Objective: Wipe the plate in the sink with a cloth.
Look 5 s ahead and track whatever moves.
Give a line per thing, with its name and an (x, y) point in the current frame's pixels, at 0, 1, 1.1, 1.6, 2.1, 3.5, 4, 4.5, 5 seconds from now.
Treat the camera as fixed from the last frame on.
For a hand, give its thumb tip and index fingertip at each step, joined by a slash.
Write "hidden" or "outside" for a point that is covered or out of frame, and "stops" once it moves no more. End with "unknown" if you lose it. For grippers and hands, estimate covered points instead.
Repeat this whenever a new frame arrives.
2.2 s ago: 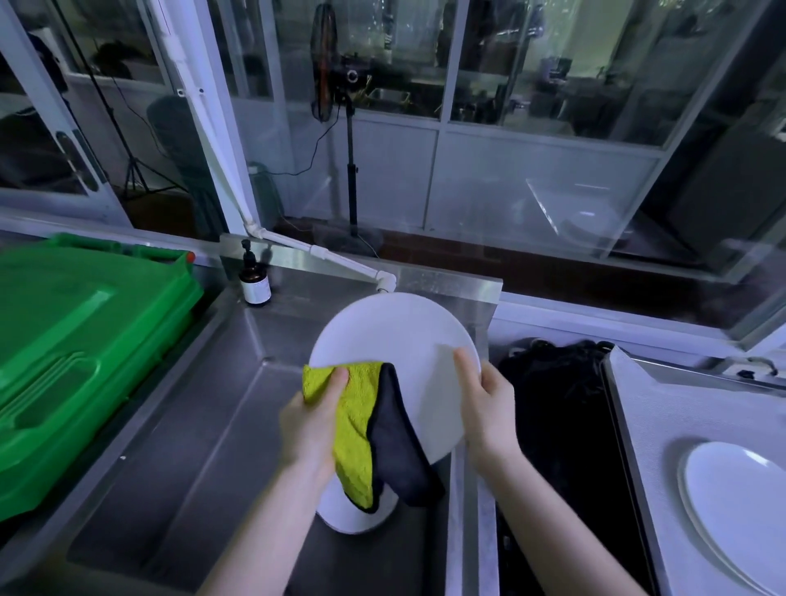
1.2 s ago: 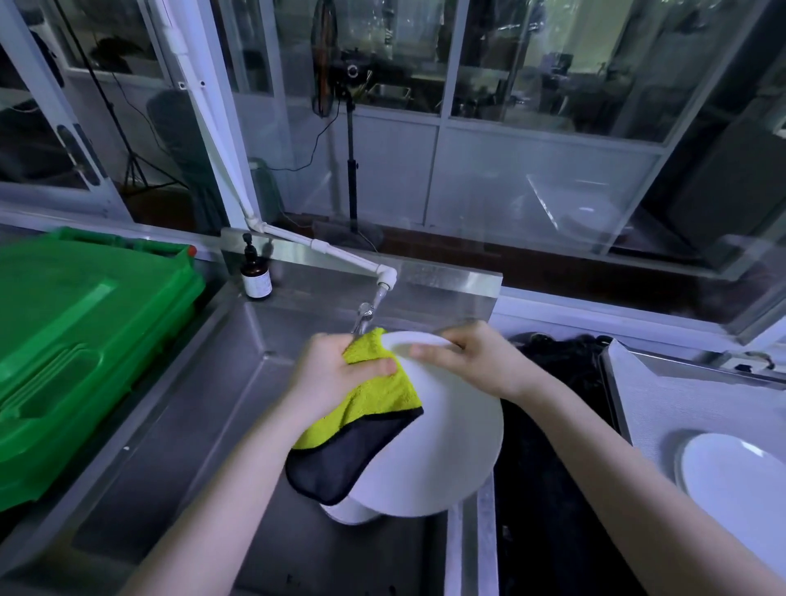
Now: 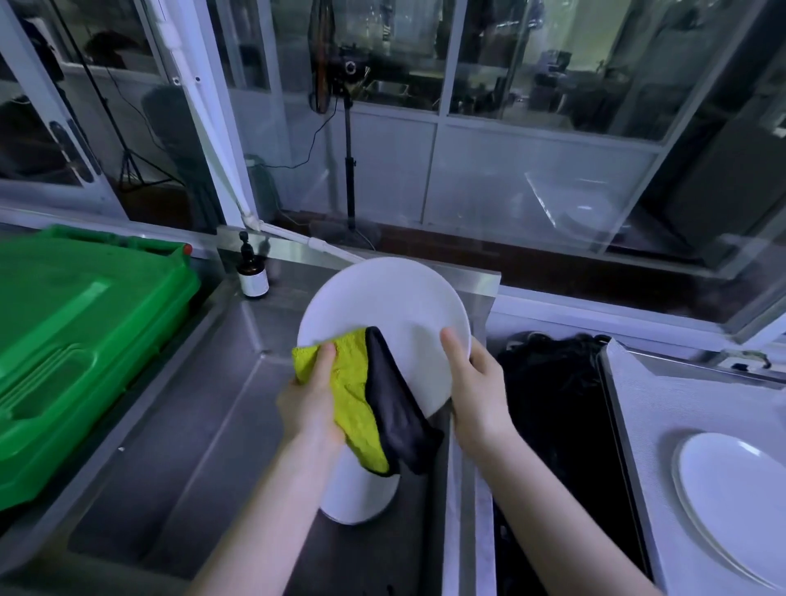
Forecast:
yellow and black cloth: (366, 399) (320, 316) (338, 319) (367, 312) (393, 322) (359, 370) (368, 387) (351, 374) (387, 403)
white plate: (386, 342) (386, 368) (389, 364) (397, 368) (399, 387) (418, 336) (407, 349) (400, 367) (410, 360)
left hand: (333, 342)/(336, 362) (349, 327)/(355, 328) (393, 349)/(395, 320) (403, 356)/(411, 310) (418, 370)/(430, 325) (411, 413)/(410, 365) (420, 391)/(427, 351) (396, 357)/(397, 315) (393, 349)/(391, 309)
right hand: (442, 329)/(430, 338) (411, 372)/(403, 378) (408, 363)/(400, 367) (419, 364)/(410, 369) (411, 376)/(405, 389) (456, 340)/(440, 335) (436, 347)/(422, 350) (426, 357)/(408, 362) (435, 357)/(419, 364)

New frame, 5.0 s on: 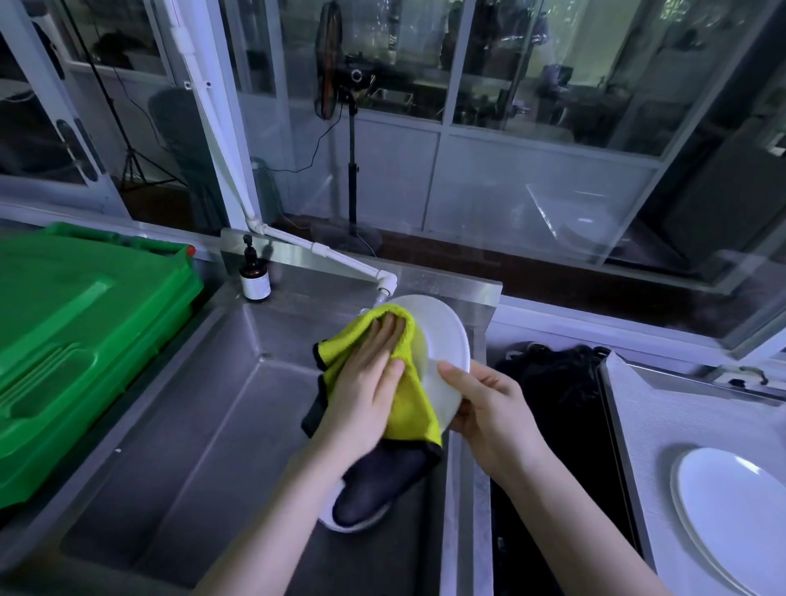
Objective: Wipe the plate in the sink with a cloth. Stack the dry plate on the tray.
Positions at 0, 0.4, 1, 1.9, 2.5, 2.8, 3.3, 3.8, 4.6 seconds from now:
yellow and black cloth: (391, 412) (375, 381) (328, 454) (375, 469) (615, 533) (653, 547) (660, 555) (659, 561) (452, 525)
white plate: (415, 369) (411, 371) (407, 370) (459, 411) (721, 499) (771, 522) (760, 524) (755, 526) (751, 517)
left hand: (397, 357)/(396, 317) (429, 394)/(434, 347) (343, 368)/(341, 358) (409, 399)/(413, 396) (641, 471)/(651, 457) (693, 502)/(693, 476) (688, 502)/(695, 483) (690, 504)/(688, 479) (460, 453)/(462, 444)
right hand: (440, 367)/(423, 373) (442, 370)/(424, 382) (432, 390)/(436, 404) (528, 446)/(523, 434) outside outside outside outside (533, 474)/(529, 450)

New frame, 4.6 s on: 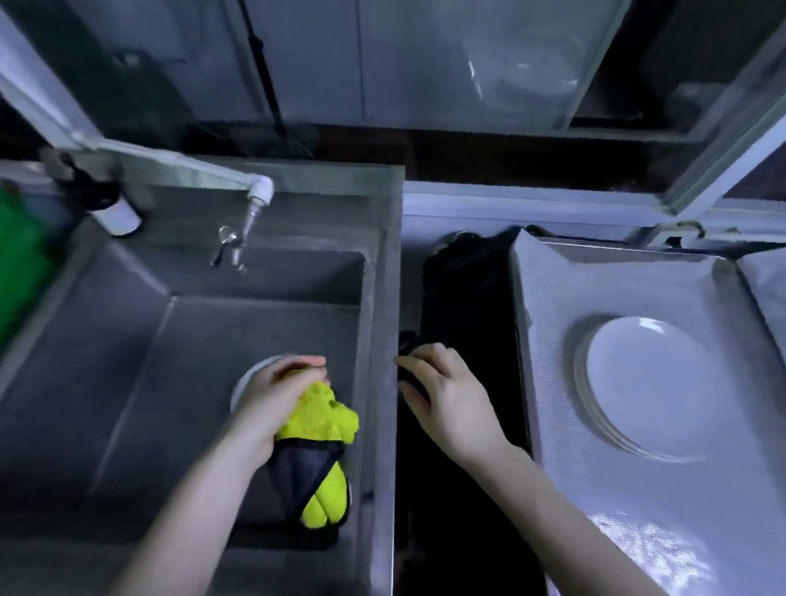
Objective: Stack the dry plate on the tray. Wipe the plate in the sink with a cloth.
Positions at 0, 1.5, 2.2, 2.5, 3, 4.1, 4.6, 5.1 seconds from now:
yellow and black cloth: (313, 452) (223, 438) (164, 410) (84, 386) (135, 343) (214, 353) (184, 343) (158, 370)
white plate: (260, 387) (288, 414) (274, 367) (272, 347) (263, 315) (286, 305) (278, 298) (253, 325)
left hand: (324, 376)/(327, 367) (234, 404)/(231, 403) (180, 367)/(175, 350) (89, 358)/(94, 327) (191, 403)/(226, 338) (242, 347)/(226, 335) (212, 377)/(240, 328) (201, 335)/(196, 256)
right hand: (405, 384)/(402, 360) (302, 402)/(316, 379) (286, 345)/(281, 341) (284, 330)/(273, 325) (274, 321)/(261, 321) (304, 331)/(278, 341) (294, 318)/(270, 321) (257, 319)/(217, 322)

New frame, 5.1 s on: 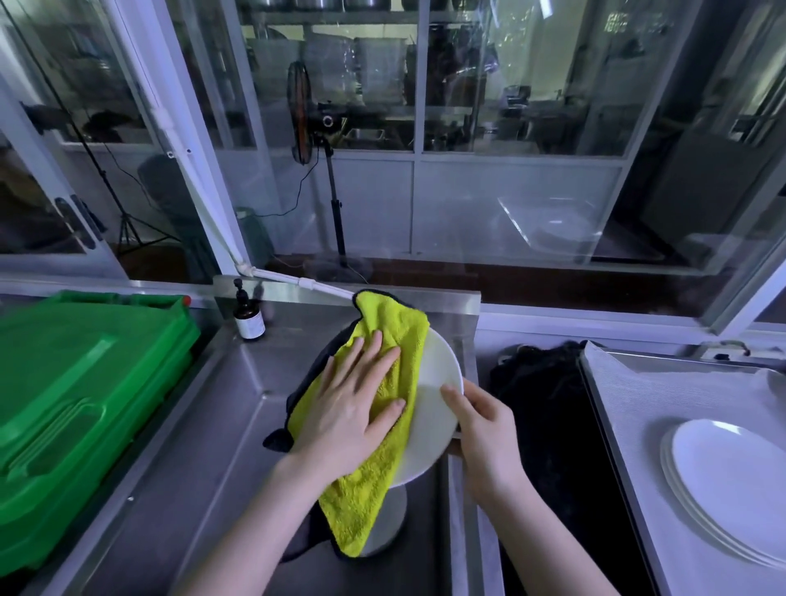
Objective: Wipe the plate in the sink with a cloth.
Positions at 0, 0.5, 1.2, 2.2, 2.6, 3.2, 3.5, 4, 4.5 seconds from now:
yellow and black cloth: (366, 424) (348, 436) (358, 431) (374, 392) (371, 443) (378, 455) (342, 465) (357, 451) (371, 459)
white plate: (395, 406) (395, 399) (405, 372) (396, 387) (414, 410) (413, 406) (405, 439) (395, 391) (412, 384)
left hand: (399, 399)/(394, 345) (401, 375)/(392, 329) (388, 369)/(374, 324) (427, 394)/(438, 346) (395, 356)/(376, 336) (363, 371)/(351, 380) (396, 381)/(390, 365) (342, 358)/(339, 371) (351, 364)/(348, 387)
right hand: (442, 387)/(422, 386) (443, 388)/(422, 386) (459, 365)/(445, 354) (445, 387)/(427, 385) (454, 366)/(450, 386) (440, 342)/(443, 363) (402, 363)/(400, 369) (443, 358)/(441, 363) (459, 328)/(471, 365)

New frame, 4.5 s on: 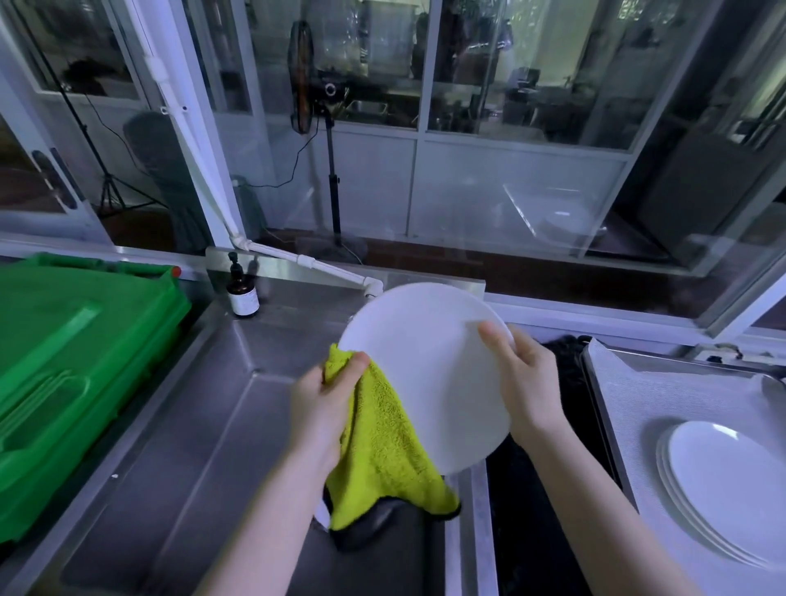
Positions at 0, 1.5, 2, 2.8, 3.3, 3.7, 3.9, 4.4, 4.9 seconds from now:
yellow and black cloth: (378, 452) (378, 455) (351, 467) (351, 435) (379, 445) (380, 453) (395, 457) (356, 437) (349, 446)
white plate: (425, 376) (417, 381) (418, 425) (424, 420) (425, 402) (419, 375) (410, 370) (424, 425) (412, 406)
left hand: (361, 352)/(356, 376) (356, 351)/(351, 367) (377, 375)/(373, 367) (401, 359)/(386, 355) (380, 358)/(366, 360) (360, 359)/(359, 371) (351, 360)/(351, 374) (390, 359)/(378, 365) (367, 356)/(357, 366)
right hand: (479, 321)/(487, 360) (471, 315)/(478, 355) (450, 341)/(491, 376) (435, 346)/(466, 370) (459, 333)/(484, 372) (477, 327)/(486, 377) (473, 348)/(477, 384) (438, 343)/(483, 372) (441, 347)/(458, 361)

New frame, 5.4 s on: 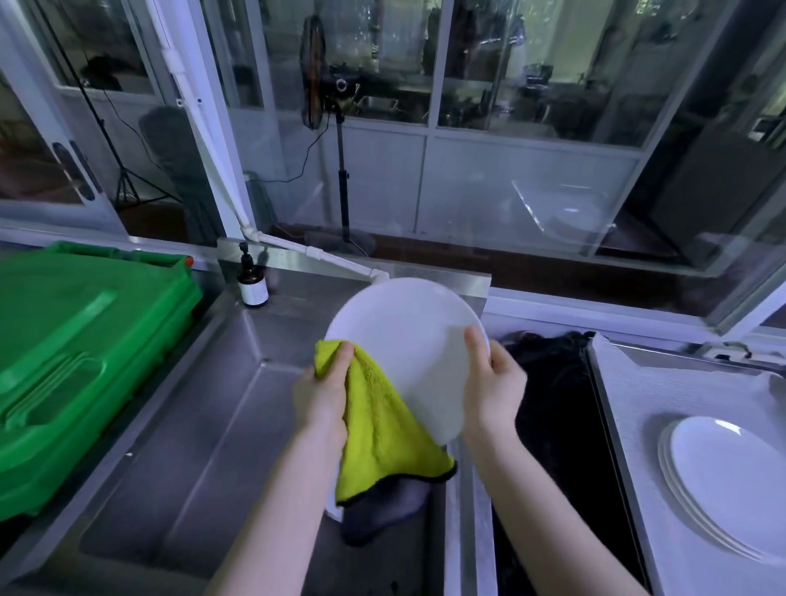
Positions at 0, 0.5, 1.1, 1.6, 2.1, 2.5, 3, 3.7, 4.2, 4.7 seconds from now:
yellow and black cloth: (381, 442) (347, 418) (363, 436) (379, 433) (341, 412) (361, 406) (366, 402) (370, 389) (372, 411) (393, 373)
white plate: (407, 366) (417, 419) (392, 370) (397, 353) (389, 349) (385, 347) (410, 384) (421, 372) (429, 345) (430, 336)
left hand: (349, 343)/(348, 361) (400, 356)/(383, 359) (336, 346)/(336, 361) (343, 344)/(345, 364) (328, 325)/(326, 342) (318, 308)/(345, 326) (375, 326)/(372, 281) (391, 354)/(392, 308) (379, 386)/(370, 342) (427, 403)/(419, 352)
right hand: (472, 328)/(476, 374) (417, 343)/(464, 361) (443, 336)/(456, 358) (454, 323)/(444, 350) (425, 424)/(402, 374) (408, 386)/(394, 390) (419, 379)/(414, 393) (453, 371)/(438, 368) (472, 338)/(454, 330) (468, 329)/(453, 323)

